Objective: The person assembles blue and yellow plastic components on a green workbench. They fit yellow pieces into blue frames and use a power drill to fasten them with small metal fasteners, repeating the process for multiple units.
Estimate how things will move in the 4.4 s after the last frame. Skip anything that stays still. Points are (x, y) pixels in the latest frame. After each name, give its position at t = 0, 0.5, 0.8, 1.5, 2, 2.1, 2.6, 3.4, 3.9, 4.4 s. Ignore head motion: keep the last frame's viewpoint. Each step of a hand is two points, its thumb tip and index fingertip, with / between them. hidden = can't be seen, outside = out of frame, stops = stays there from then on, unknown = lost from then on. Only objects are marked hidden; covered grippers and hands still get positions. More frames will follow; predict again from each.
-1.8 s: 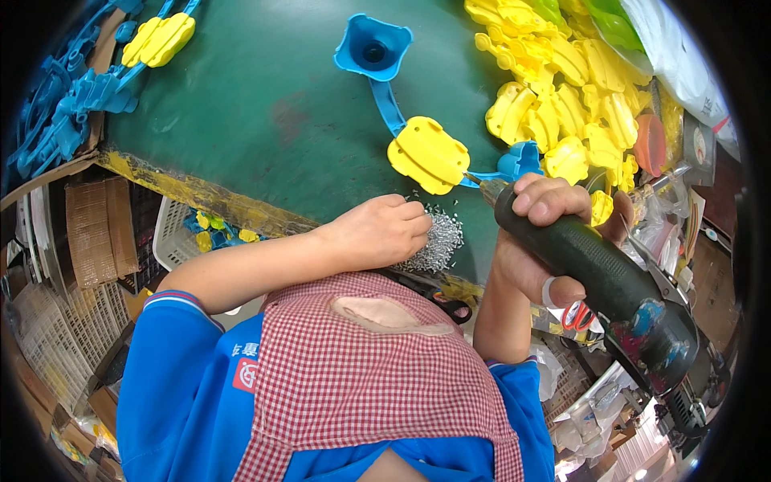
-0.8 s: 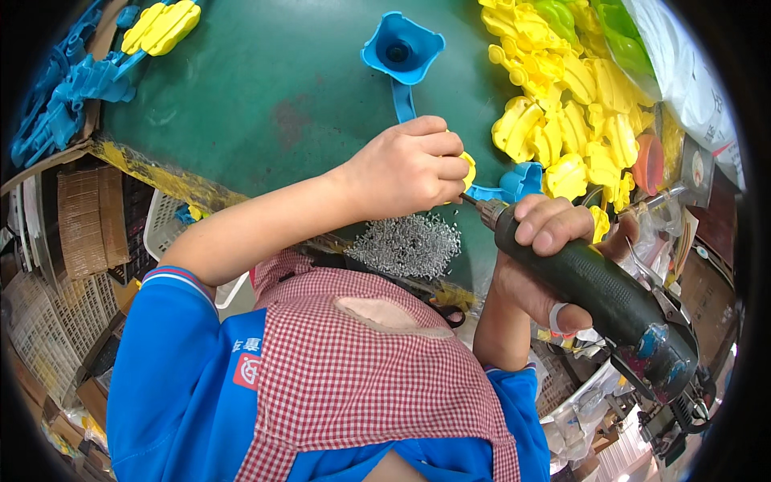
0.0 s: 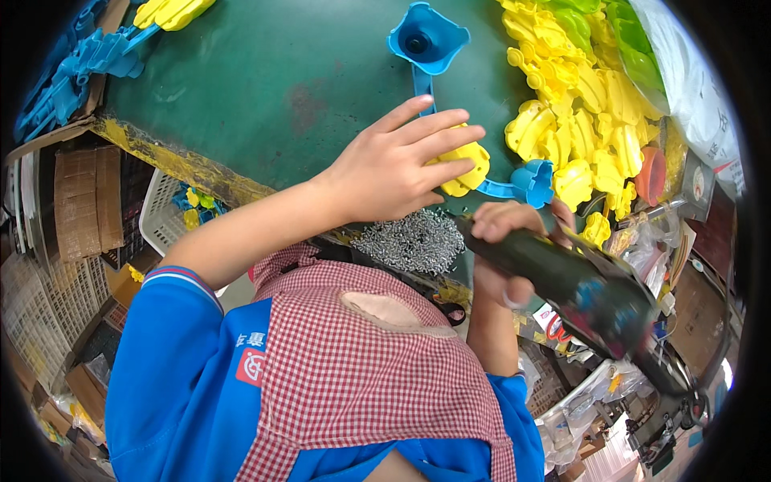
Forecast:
black electric screwdriver: (560, 275) (587, 302) (586, 300) (576, 213) (542, 236) (562, 260) (583, 297) (554, 248) (611, 289) (561, 291)
blue and yellow toy assembly: (455, 161) (452, 156) (452, 156) (457, 161) (461, 156) (461, 156) (461, 156) (461, 147) (166, 227) hidden
blue and yellow toy assembly: (184, 10) (184, 10) (184, 10) (184, 10) (184, 10) (184, 10) (184, 10) (184, 10) (184, 10) (419, 180)
left hand: (435, 191)/(460, 167) (436, 235)/(439, 225) (430, 221)/(430, 212) (459, 163)/(423, 150) (411, 188)/(414, 164) (422, 209)/(423, 188) (433, 219)/(437, 207) (465, 165)/(447, 151) (210, 55)/(223, 48) (414, 160)/(404, 163)
right hand: (533, 326)/(570, 195) (582, 376)/(629, 227) (577, 379)/(628, 206) (548, 293)/(607, 127) (518, 298)/(549, 162) (547, 325)/(579, 176) (577, 374)/(632, 213) (530, 317)/(582, 160) (610, 359)/(665, 211) (535, 325)/(570, 205)

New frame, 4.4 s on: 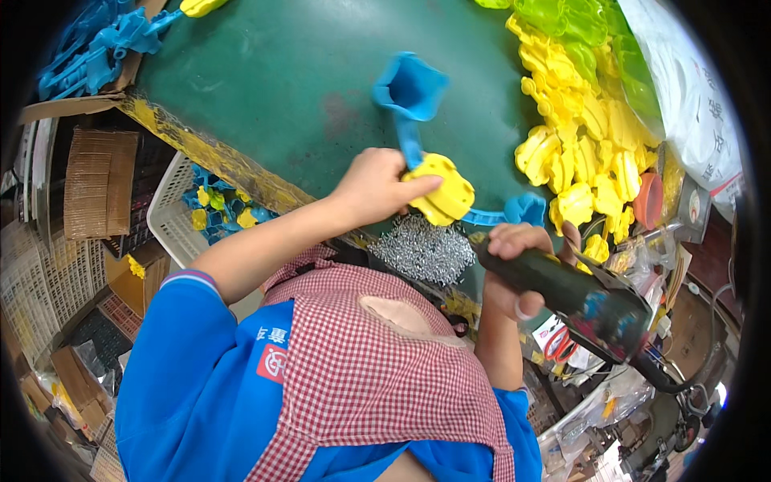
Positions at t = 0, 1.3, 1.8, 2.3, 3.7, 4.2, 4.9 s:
black electric screwdriver: (564, 292) (573, 318) (590, 293) (593, 286) (591, 308) (594, 291) (592, 257)
blue and yellow toy assembly: (438, 189) (460, 186) (460, 186) (468, 199) (464, 183) (464, 183) (459, 190)
left hand: (434, 172)/(422, 176) (442, 244)/(444, 235) (450, 272)/(454, 260) (466, 207)/(471, 194) (445, 243)/(451, 235) (446, 223)/(452, 207) (456, 185)/(444, 162)
right hand: (542, 319)/(572, 217) (551, 376)/(595, 242) (565, 335)/(622, 234) (578, 329)/(626, 222) (583, 373)/(624, 239) (585, 364)/(630, 213) (572, 315)/(624, 182)

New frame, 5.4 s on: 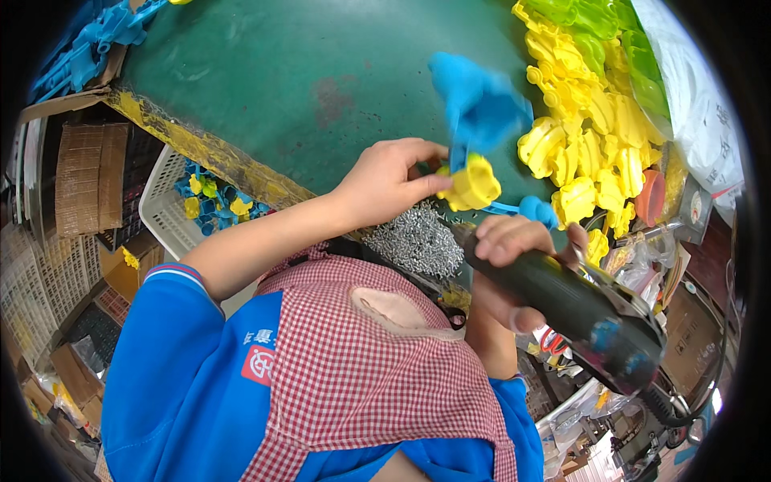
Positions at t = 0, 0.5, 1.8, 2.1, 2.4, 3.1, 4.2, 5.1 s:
black electric screwdriver: (560, 299) (582, 306) (614, 331) (614, 304) (598, 308) (575, 306) (581, 332) (596, 285)
blue and yellow toy assembly: (470, 183) (481, 167) (356, 132) hidden hidden hidden hidden hidden
blue and yellow toy assembly: outside outside outside outside (308, 21) (461, 183) (461, 183) (475, 195)
left hand: (441, 187)/(445, 161) (433, 237)/(433, 227) (355, 140)/(361, 125) outside/(207, 11) (270, 11)/(292, 15) (438, 240)/(438, 225) (433, 244)/(443, 234) (478, 196)/(499, 188)
right hand: (531, 350)/(576, 215) (572, 369)/(615, 228) (595, 391)/(672, 261) (602, 365)/(662, 236) (580, 359)/(632, 239) (565, 368)/(611, 237) (562, 391)/(622, 264) (569, 321)/(621, 224)

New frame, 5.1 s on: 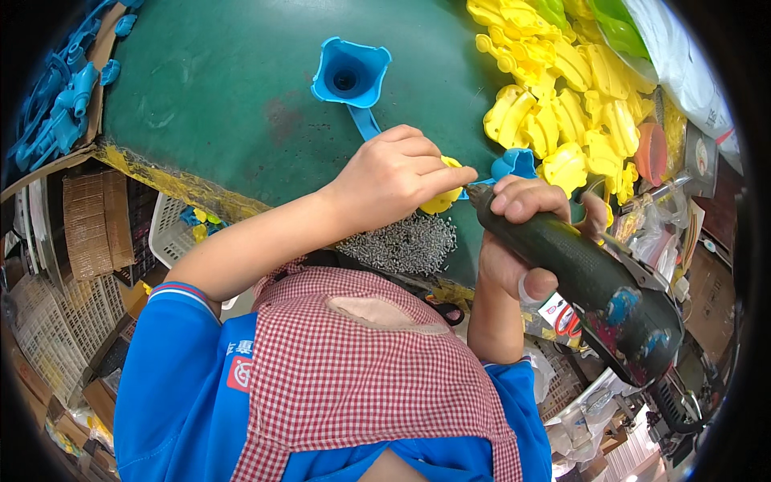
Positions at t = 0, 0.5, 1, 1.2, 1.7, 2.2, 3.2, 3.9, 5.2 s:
black electric screwdriver: (576, 268) (583, 292) (563, 287) (558, 260) (580, 312) (565, 327) (526, 273) (560, 311) (631, 289)
blue and yellow toy assembly: (438, 184) (431, 167) (434, 181) (433, 179) (425, 171) (425, 171) (424, 165) (420, 160) hidden
left hand: (442, 186)/(462, 173) (440, 214)/(463, 202) (422, 205)/(436, 176) (418, 211)/(436, 186) (426, 237)/(425, 225) (411, 226)/(414, 215) (389, 175)/(378, 148) (407, 244)/(409, 227) (272, 53)/(280, 35)
right hand: (545, 314)/(602, 188) (571, 370)/(635, 217) (538, 339)/(591, 208) (538, 300)/(574, 188) (575, 388)/(634, 240) (546, 400)/(621, 214) (495, 326)/(530, 152) (555, 394)/(609, 214) (615, 268)/(622, 249)

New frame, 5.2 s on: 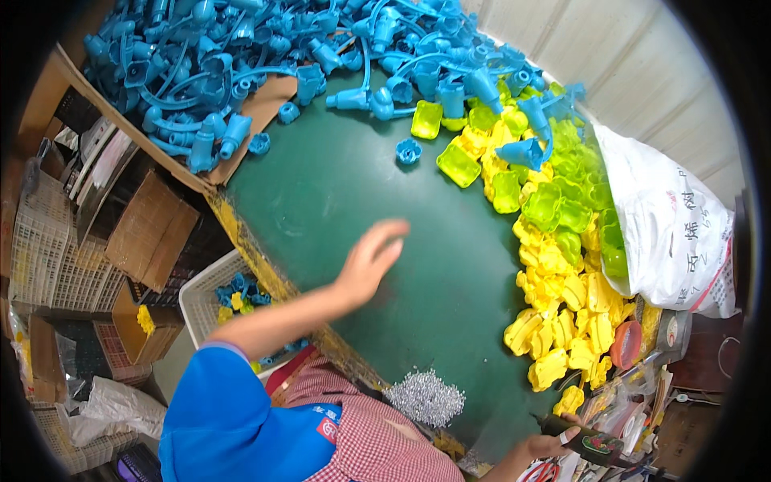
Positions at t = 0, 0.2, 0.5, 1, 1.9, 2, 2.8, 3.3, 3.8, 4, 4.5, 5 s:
black electric screwdriver: (590, 443) (599, 452) (600, 444) (602, 427) stops
blue curved plastic frame: (428, 58) (428, 58) (427, 58) (457, 81) (489, 118) (525, 153) (554, 322) (545, 302) (497, 296) (494, 287) (432, 295) (396, 275)
yellow plastic base plate: hidden hidden hidden hidden (475, 298) (475, 298) (473, 298) (481, 315) (455, 337) (444, 315) (426, 304) (404, 293)
left hand: (398, 245)/(402, 229) (419, 101)/(394, 79) (433, 67)/(398, 47) (456, 125)/(438, 89) (465, 151)/(474, 118) (480, 200)/(501, 165) (468, 318)/(476, 274) (467, 296)/(469, 286) (450, 335)/(455, 316) (442, 310)/(448, 288) (426, 312)/(422, 268) (410, 298)/(395, 264)
right hand: (577, 430)/(586, 418) (579, 429)/(578, 423) (577, 425)/(574, 422) (570, 409)/(599, 421) (511, 254)/(530, 232) (520, 245)/(517, 220) (528, 357)/(521, 354) (494, 346)/(502, 350) (469, 343)/(486, 339) (475, 339)/(466, 346) (426, 345)/(427, 352) (415, 337)/(402, 356)

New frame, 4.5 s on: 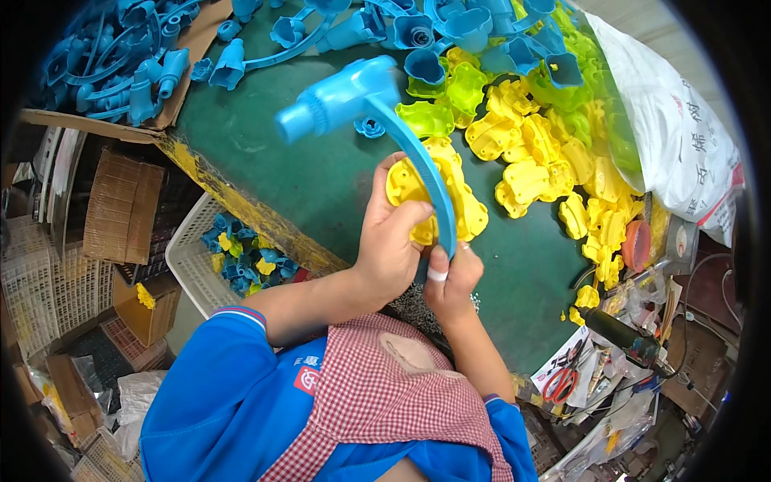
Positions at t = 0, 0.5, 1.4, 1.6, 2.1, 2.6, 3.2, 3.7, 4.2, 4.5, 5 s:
blue curved plastic frame: (430, 178) (386, 161) (333, 217) (323, 223) (338, 190) (338, 185) (305, 192) (259, 119) stops
yellow plastic base plate: (424, 193) (396, 182) (339, 224) (322, 225) (375, 181) (365, 178) (353, 206) (260, 119) stops
lime green plastic shell: (425, 119) (425, 119) (373, 197) (396, 208) (372, 219) (388, 201) (356, 233) hidden hidden hidden hidden
blue curved plastic frame: hidden hidden hidden hidden hidden hidden hidden outside outside (464, 181) (521, 159)
yellow plastic base plate: (441, 152) (441, 152) (441, 152) (441, 152) (441, 152) (441, 152) (441, 152) (441, 152) (441, 152) (441, 152) (457, 202)
left hand: (425, 203)/(412, 151) (403, 187)/(379, 151) (314, 207)/(324, 197) (297, 209)/(307, 199) (333, 189)/(351, 173) (370, 211)/(366, 175) (309, 201)/(333, 182) (248, 145)/(208, 139) (417, 136)/(375, 40) (343, 114)/(425, 138) (450, 204)/(450, 196)
right hand: (430, 244)/(432, 252) (417, 235)/(405, 260) (386, 223)/(409, 165) (416, 220)/(424, 184) (386, 242)/(403, 192) (384, 237)/(410, 180) (375, 231)/(350, 211) (386, 28)/(380, 2) (420, 12)/(423, 31) (538, 192)/(575, 167) (478, 229)/(492, 238)

